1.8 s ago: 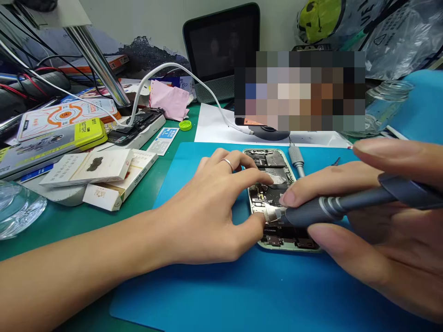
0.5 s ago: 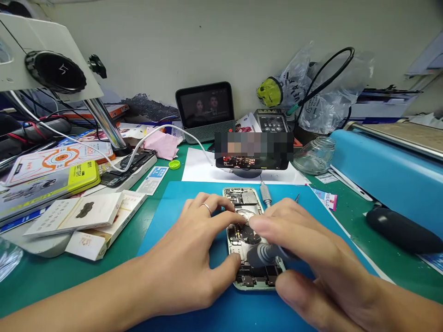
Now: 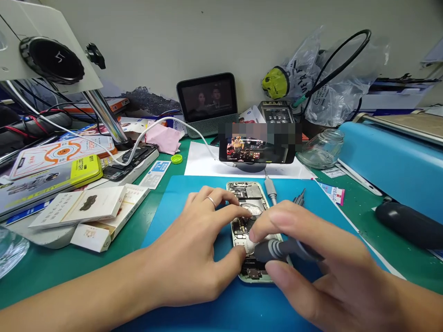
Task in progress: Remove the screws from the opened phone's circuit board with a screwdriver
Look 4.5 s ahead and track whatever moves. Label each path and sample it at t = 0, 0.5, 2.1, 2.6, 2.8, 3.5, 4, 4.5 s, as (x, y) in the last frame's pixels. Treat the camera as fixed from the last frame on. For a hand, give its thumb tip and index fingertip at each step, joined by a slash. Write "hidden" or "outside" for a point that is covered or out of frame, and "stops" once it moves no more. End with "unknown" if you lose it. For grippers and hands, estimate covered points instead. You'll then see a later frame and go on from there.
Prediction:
gray precision screwdriver: (285, 249) (280, 238) (284, 235) (247, 189) (207, 169) (272, 167) (287, 192) (288, 190)
left hand: (245, 245)/(254, 228) (242, 240)/(253, 219) (211, 185)/(227, 178) (177, 128)/(180, 160) (194, 134)/(196, 143) (213, 154)/(210, 162) (251, 222)/(255, 217) (246, 217)/(252, 218)

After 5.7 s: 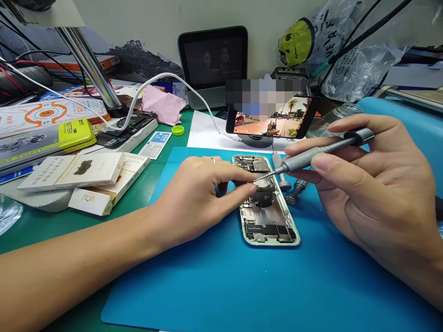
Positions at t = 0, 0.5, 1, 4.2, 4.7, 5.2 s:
gray precision screwdriver: (315, 155) (316, 153) (314, 155) hidden hidden (329, 159)
left hand: (252, 186)/(261, 184) (253, 185)/(259, 187) (253, 186)/(261, 191) (252, 181)/(258, 184) (252, 180)/(258, 184) (235, 175)/(249, 170)

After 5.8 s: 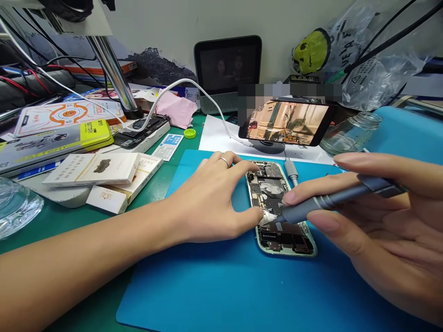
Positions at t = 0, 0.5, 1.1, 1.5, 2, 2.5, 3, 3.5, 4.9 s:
gray precision screwdriver: (329, 200) (320, 204) (317, 218) (321, 212) (329, 212) (319, 215) (318, 209) (315, 201) (314, 204)
left hand: (257, 205)/(260, 169) (259, 208)/(259, 173) (255, 193)/(263, 181) (263, 210)/(262, 217) (293, 249)/(277, 230) (305, 247)/(278, 228) (314, 247)/(280, 231) (306, 241)/(278, 230) (255, 202)/(263, 218)
right hand: (300, 208)/(316, 148) (296, 208)/(302, 159) unknown

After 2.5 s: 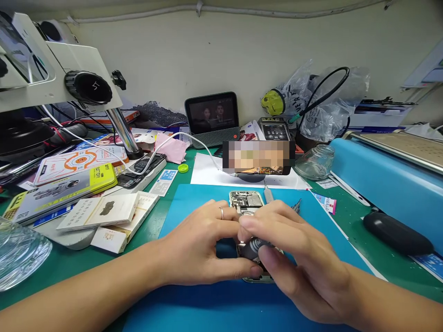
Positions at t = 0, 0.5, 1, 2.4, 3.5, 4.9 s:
gray precision screwdriver: (255, 246) (253, 242) (254, 235) (244, 240) (254, 237) (251, 235)
left hand: (269, 272)/(248, 256) (271, 271)/(250, 259) (266, 266)/(248, 258) (230, 233)/(237, 247) (262, 260)/(242, 248) (276, 286)/(243, 251)
right hand: (263, 245)/(236, 231) (250, 255)/(235, 230) (251, 241)/(231, 221) (261, 248)/(224, 220) (256, 238)/(233, 221) (247, 243)/(229, 224)

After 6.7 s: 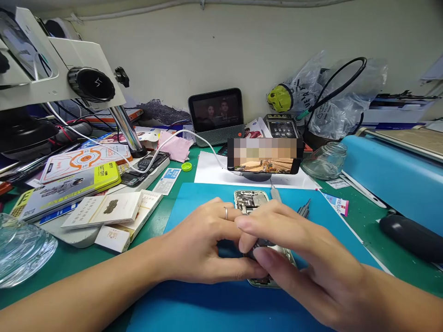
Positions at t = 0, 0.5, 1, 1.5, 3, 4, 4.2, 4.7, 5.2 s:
gray precision screwdriver: (259, 246) (256, 256) (257, 246) (264, 231) (282, 214) (263, 227) (267, 225) (257, 234) (246, 245)
left hand: (273, 272)/(247, 260) (266, 273)/(244, 265) (264, 266)/(238, 260) (240, 231)/(248, 248) (256, 245)/(251, 245) (236, 228)/(244, 225) (236, 229)/(243, 228) (235, 232)/(244, 239) (265, 269)/(245, 261)
right hand: (259, 254)/(235, 239) (261, 256)/(237, 241) (260, 252)/(236, 228) (264, 235)/(252, 198) (274, 216)/(287, 172) (253, 248)/(260, 198) (262, 247)/(269, 196) (259, 232)/(245, 205) (247, 241)/(220, 263)

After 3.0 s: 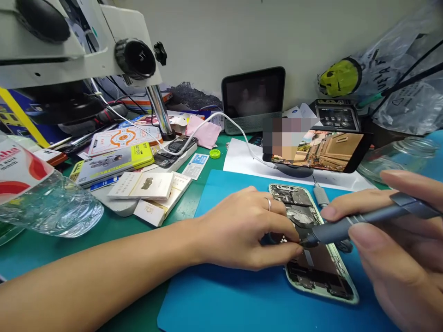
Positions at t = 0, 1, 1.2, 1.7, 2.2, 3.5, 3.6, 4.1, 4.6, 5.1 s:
gray precision screwdriver: (363, 222) (332, 233) (333, 232) (326, 240) (325, 253) (338, 256) (342, 248) (345, 259) (340, 256) (337, 256)
left hand: (306, 251)/(294, 249) (276, 227)/(285, 225) (275, 227)/(284, 228) (277, 231)/(288, 241) (329, 283)/(299, 267) (348, 295)/(291, 234) (329, 275)/(290, 230) (327, 232)/(265, 221) (315, 221)/(262, 229) (325, 246)/(263, 236)
right hand: (339, 222)/(392, 167) (311, 255)/(330, 197) (322, 256)/(341, 196) (315, 237)/(327, 204) unknown

